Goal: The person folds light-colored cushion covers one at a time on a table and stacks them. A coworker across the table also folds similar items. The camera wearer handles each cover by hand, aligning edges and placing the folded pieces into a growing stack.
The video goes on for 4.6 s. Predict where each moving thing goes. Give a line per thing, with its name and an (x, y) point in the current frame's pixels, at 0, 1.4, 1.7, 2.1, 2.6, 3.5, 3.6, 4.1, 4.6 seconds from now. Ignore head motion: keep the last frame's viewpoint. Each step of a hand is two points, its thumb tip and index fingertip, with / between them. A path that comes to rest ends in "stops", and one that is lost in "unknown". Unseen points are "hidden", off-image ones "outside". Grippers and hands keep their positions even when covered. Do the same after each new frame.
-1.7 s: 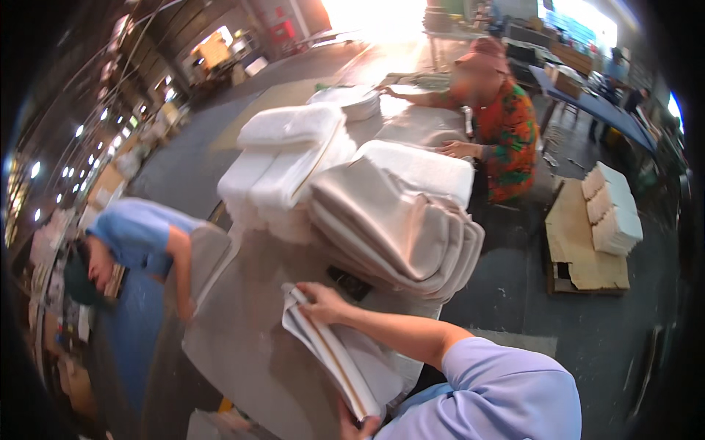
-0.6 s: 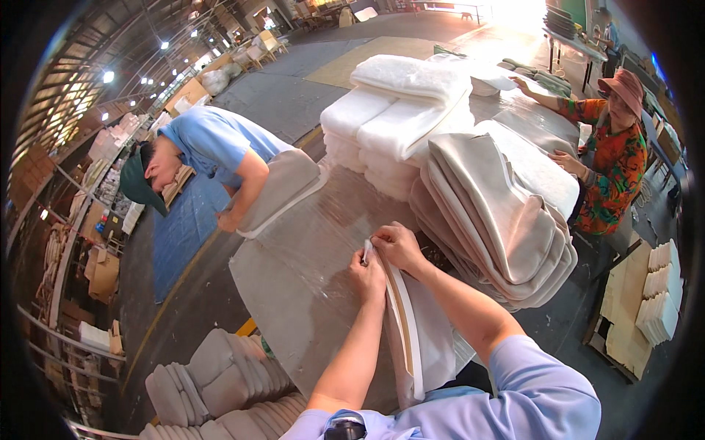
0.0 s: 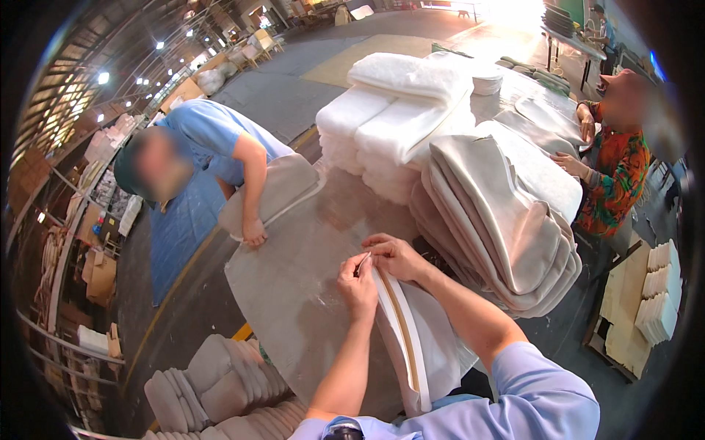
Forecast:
gray cushion with fabric cover: (413, 335) (400, 323) (394, 320) (395, 315) (393, 318) (393, 320) (391, 319) (397, 315) (403, 310)
left hand: (364, 254)/(365, 255) (342, 244)/(354, 238) (340, 250)/(344, 241) (344, 246)/(349, 237) (352, 267)/(380, 264) (354, 272)/(375, 266) (356, 277)/(377, 272) (358, 287)/(380, 277) (382, 326)/(379, 241)
right hand: (368, 258)/(361, 249) (383, 220)/(366, 232) (351, 217)/(334, 230) (361, 232)/(343, 228) (356, 230)/(343, 234) (370, 234)/(352, 238) (369, 237)/(353, 239) (387, 253)/(369, 241) (426, 237)/(409, 200)

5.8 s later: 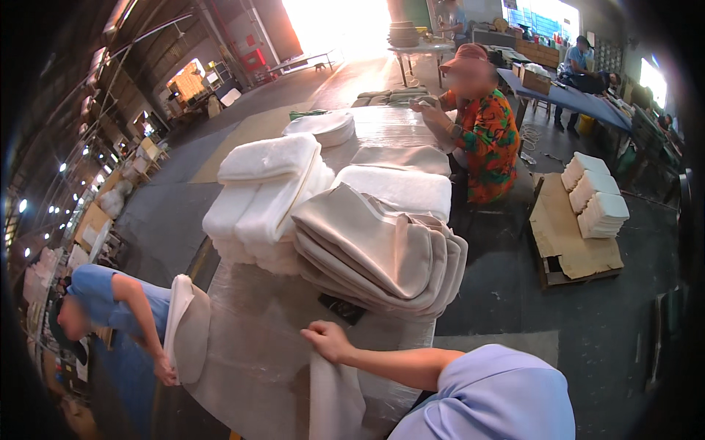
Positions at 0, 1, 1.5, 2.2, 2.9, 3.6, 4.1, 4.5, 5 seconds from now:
gray cushion with fabric cover: (334, 396) (380, 384) (396, 395) (397, 399) (395, 400) (396, 410) (354, 399) (351, 390) (349, 391)
right hand: (303, 331)/(308, 337) (372, 328)/(375, 347) (392, 387)/(387, 372) (375, 367)/(362, 367) (369, 371)/(360, 367) (389, 362)/(406, 351) (338, 331)/(345, 328) (326, 363)/(316, 334) (311, 364)/(308, 352)

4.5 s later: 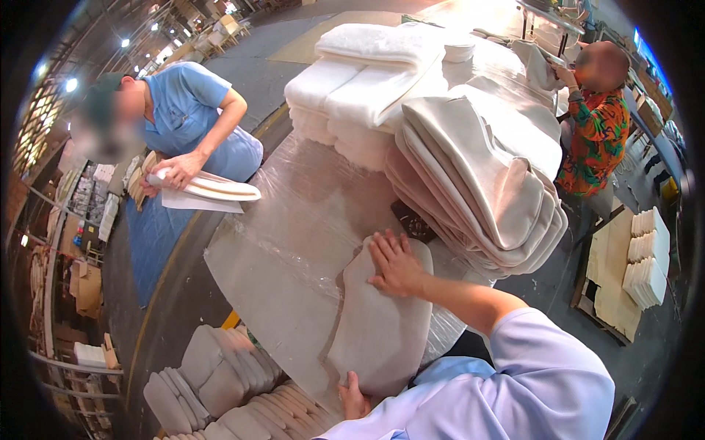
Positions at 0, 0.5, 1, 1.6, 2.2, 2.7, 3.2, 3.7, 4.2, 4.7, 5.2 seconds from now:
gray cushion with fabric cover: (382, 319) (383, 320) (373, 298) (384, 306) (377, 302) (373, 301) (375, 302) (374, 306) (373, 299) (375, 305) (360, 277)
left hand: (351, 371)/(346, 366) (362, 375)/(360, 359) (395, 384)/(366, 359) (374, 287)/(358, 264) (337, 226)/(338, 216) (336, 222)/(336, 215) (337, 222)/(336, 221) (334, 231)/(335, 230) (339, 236)/(337, 232) (340, 234)/(339, 231) (358, 281)/(340, 269)
right hand: (370, 281)/(372, 245) (357, 277)/(356, 262) (387, 181)/(370, 200) (363, 240)/(372, 212) (357, 210)/(358, 218) (346, 218)/(352, 226) (355, 194)/(347, 206) (334, 209)/(333, 229) (338, 200)/(336, 232) (350, 215)/(342, 238) (335, 159)/(332, 200)

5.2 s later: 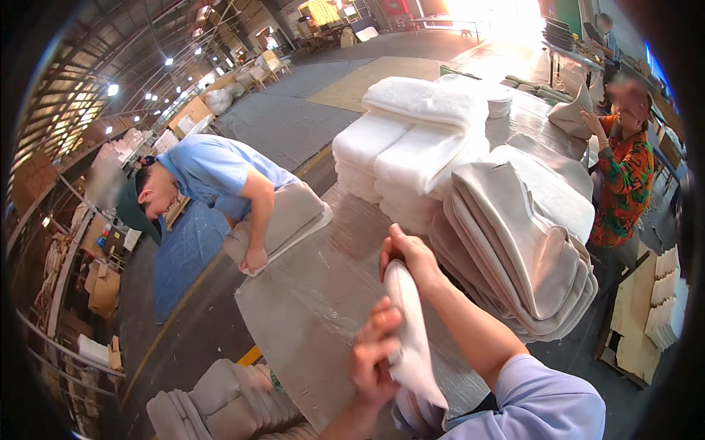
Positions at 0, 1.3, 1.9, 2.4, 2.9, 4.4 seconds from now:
gray cushion with fabric cover: (411, 346) (386, 387) (361, 423) (419, 412) (434, 411) (435, 399)
left hand: (413, 354)/(397, 342) outside/(335, 408) outside outside (390, 401)/(382, 389) (380, 401)/(371, 400)
right hand: (394, 225)/(387, 265) (438, 311)/(427, 320) (419, 348)/(415, 364) (489, 345)/(491, 358) (453, 372)/(462, 356) (432, 354)/(435, 348)

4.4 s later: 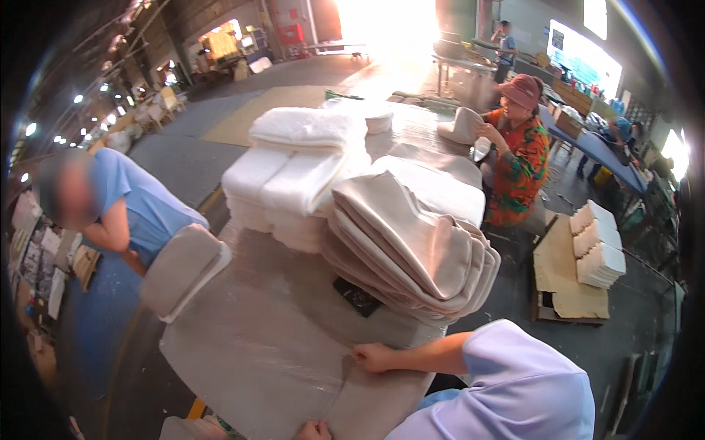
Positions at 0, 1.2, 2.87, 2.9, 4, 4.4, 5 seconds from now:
gray cushion with fabric cover: (377, 401) (369, 415) (382, 412) (383, 411) (345, 367) (344, 378) (351, 378)
left hand: (325, 419)/(317, 421) (316, 423)/(327, 424) outside outside (224, 337)/(244, 333) (245, 324)/(273, 320) (248, 322)/(270, 315)
right hand: (354, 363)/(356, 356) (405, 418)/(367, 416) (408, 373)/(413, 339) (405, 373)/(414, 340) (413, 406)/(418, 372) (399, 420)/(401, 411) (274, 328)/(264, 325)

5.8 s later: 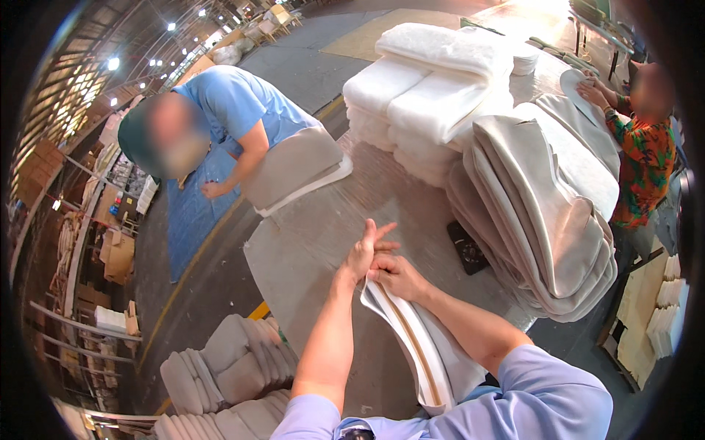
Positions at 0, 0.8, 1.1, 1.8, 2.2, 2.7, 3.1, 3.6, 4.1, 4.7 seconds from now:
gray cushion with fabric cover: (422, 343) (421, 331) (416, 337) (401, 328) (361, 349) (383, 366) (439, 361) (426, 374) (426, 383) (422, 386)
left hand: (364, 215)/(394, 225) (388, 260)/(385, 260) (369, 264)/(371, 264) (403, 349)/(364, 289) (324, 409)/(295, 374) (349, 431)/(335, 410) (411, 415)/(394, 382) (404, 419)/(398, 391) (423, 394)/(419, 372) (358, 398)/(354, 397)
right hand: (367, 274)/(367, 275) (349, 242)/(345, 265) (371, 239)/(368, 253) (419, 217)/(402, 231) (405, 253)/(396, 261) (435, 264)/(425, 284) (471, 287)/(456, 306) (472, 298)/(470, 310) (438, 388)/(439, 369) (464, 339)/(474, 318)

